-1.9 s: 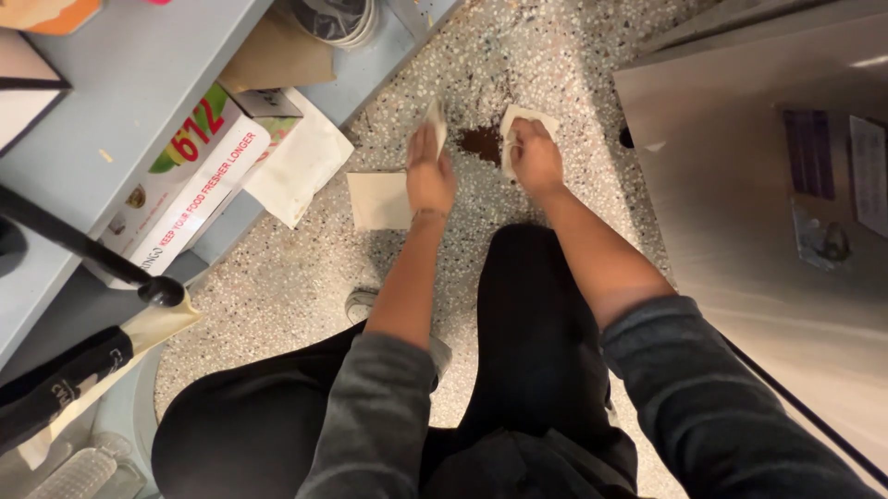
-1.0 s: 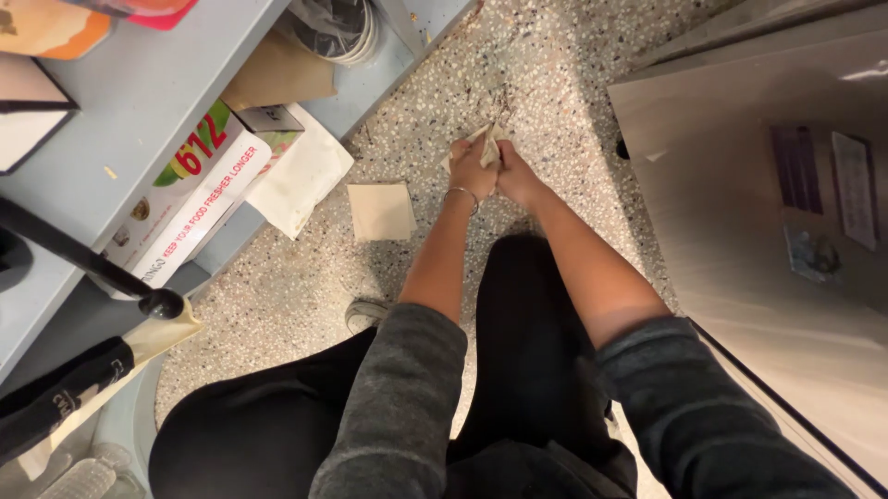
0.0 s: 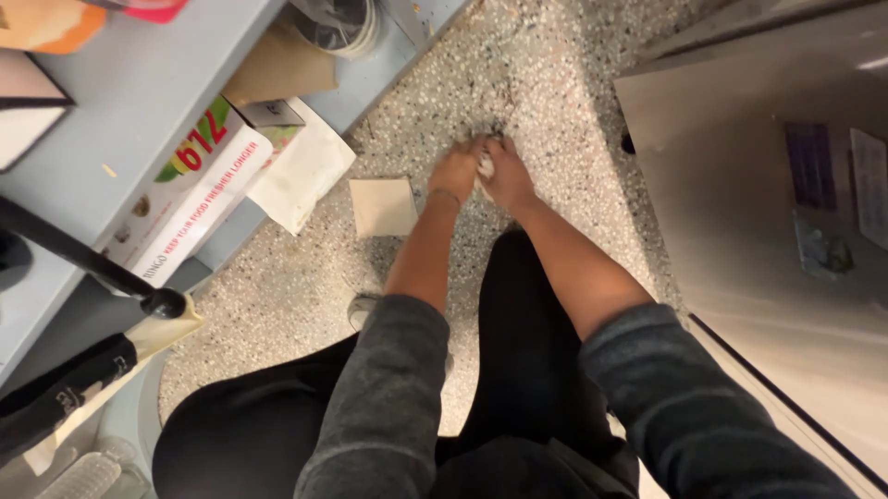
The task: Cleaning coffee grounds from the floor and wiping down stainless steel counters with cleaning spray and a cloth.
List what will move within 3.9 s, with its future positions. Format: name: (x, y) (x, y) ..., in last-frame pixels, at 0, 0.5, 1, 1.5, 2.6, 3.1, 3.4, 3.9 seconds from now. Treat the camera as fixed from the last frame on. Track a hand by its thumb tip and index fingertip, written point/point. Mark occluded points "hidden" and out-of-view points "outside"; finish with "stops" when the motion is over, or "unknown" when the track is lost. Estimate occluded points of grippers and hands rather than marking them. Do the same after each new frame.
beige paper napkin: (484, 166) (483, 169) (479, 169) (483, 167) (486, 174) (520, 182) (529, 158) (591, 113)
left hand: (469, 163)/(477, 141) (472, 171)/(462, 160) (469, 170)/(465, 170) (452, 184)/(450, 179) (408, 215)/(385, 191) (408, 215)/(384, 190) (410, 204)/(388, 183) (446, 140)/(490, 111)
right hand: (478, 171)/(482, 144) (495, 177)/(494, 154) (479, 191)/(487, 156) (482, 184)/(483, 156) (499, 192)/(481, 169) (526, 186)/(517, 175) (516, 168)/(522, 162) (578, 111)/(578, 82)

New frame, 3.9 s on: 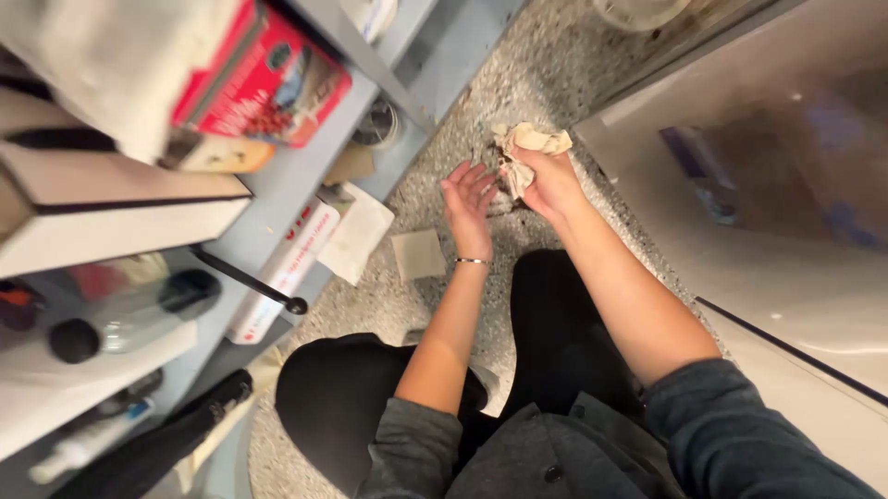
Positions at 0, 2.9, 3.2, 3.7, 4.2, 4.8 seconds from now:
square beige paper napkin: (419, 255) (419, 255) (419, 255) (411, 259) (457, 237) (511, 128)
left hand: (441, 182)/(468, 161) (476, 214)/(487, 219) (439, 264)/(430, 272) (410, 263)/(376, 261) (456, 244)/(450, 235) (441, 226)/(435, 219)
right hand: (516, 150)/(513, 134) (611, 87)/(592, 113) (472, 234)/(469, 235) (466, 265)/(463, 263) (452, 241)/(458, 219) (518, 133)/(509, 115)

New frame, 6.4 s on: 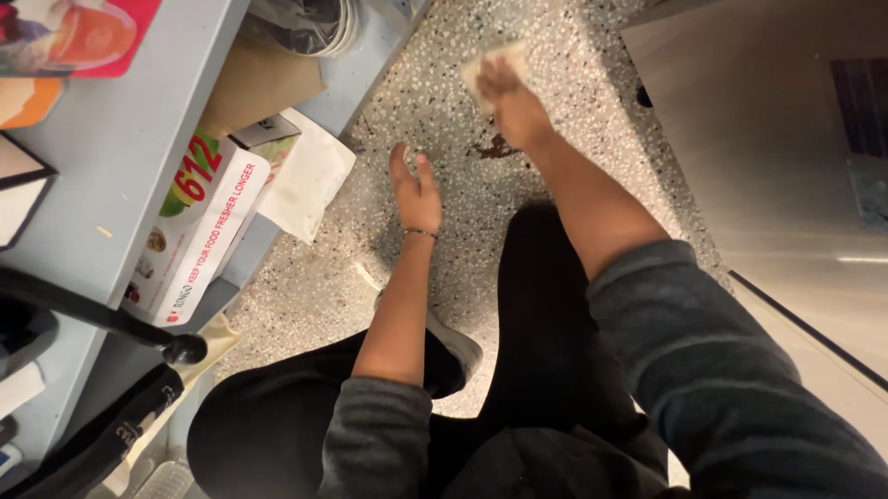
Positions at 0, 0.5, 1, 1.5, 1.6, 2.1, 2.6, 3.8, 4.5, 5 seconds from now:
square beige paper napkin: (495, 72) (583, 100) (495, 138) (514, 123) (486, 137) (473, 115) (525, 114) (465, 143) (476, 149) (481, 164)
left hand: (421, 158)/(400, 144) (484, 130)/(469, 107) (439, 130)/(423, 118) (424, 141)/(414, 129) (422, 140)/(410, 127) (425, 141)/(411, 124) (424, 149)/(417, 135) (486, 173)/(475, 134) (473, 162)/(471, 136) (473, 165)/(469, 158)
right hand: (507, 107)/(477, 79) (564, 135)/(571, 89) (494, 161)/(503, 128) (505, 138)/(512, 111) (494, 160)/(495, 121) (487, 141)/(462, 106) (528, 124)/(517, 106) (491, 175)/(480, 134) (491, 164)/(479, 134) (494, 162)/(491, 147)

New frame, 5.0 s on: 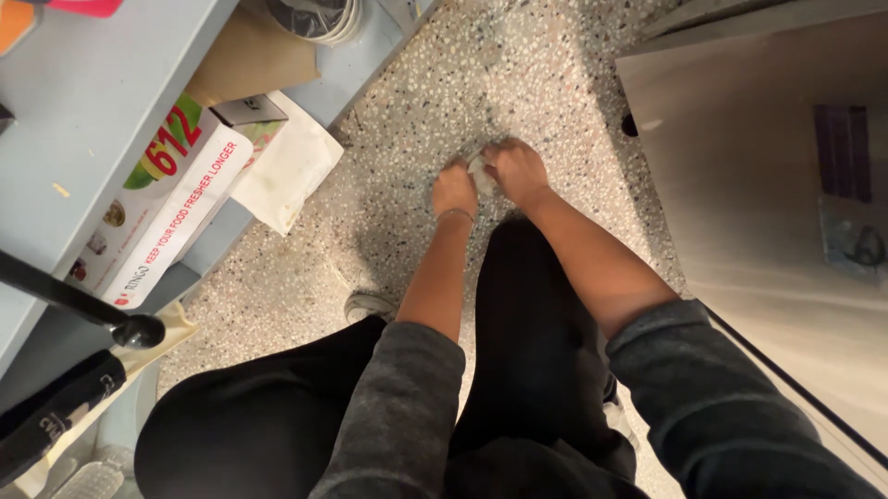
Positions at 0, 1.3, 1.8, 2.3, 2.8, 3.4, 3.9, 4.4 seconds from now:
square beige paper napkin: (481, 172) (483, 168) (489, 168) (486, 161) (486, 159) (482, 163) (490, 149) (498, 157)
left hand: (468, 175)/(464, 167) (476, 165)/(476, 169) (479, 172)/(482, 159) (481, 165)/(470, 172) (478, 169)/(471, 171) (477, 170)/(467, 173) (449, 160)/(455, 168) (435, 161)/(443, 166)

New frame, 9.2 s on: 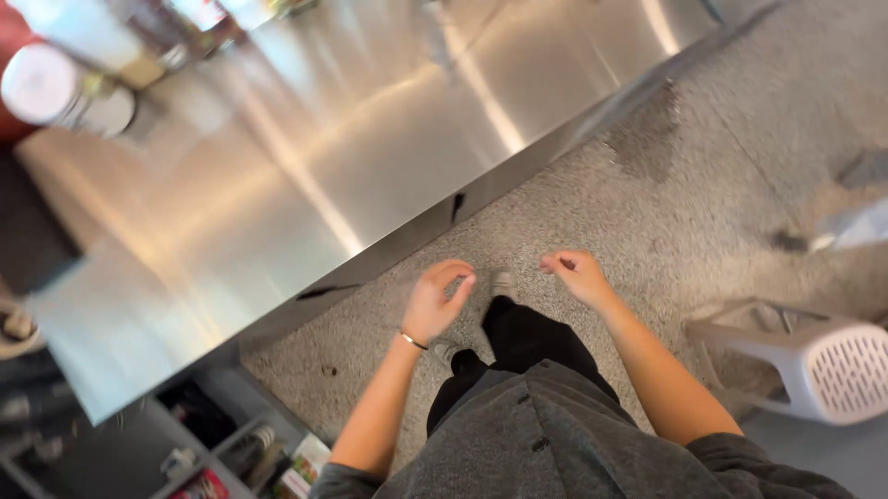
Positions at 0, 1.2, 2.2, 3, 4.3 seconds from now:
gray cleaning cloth: hidden (814, 24) outside outside outside
left hand: (472, 282)/(469, 277) (792, 38)/(806, 30) outside outside outside
right hand: (547, 261)/(543, 267) outside outside outside outside

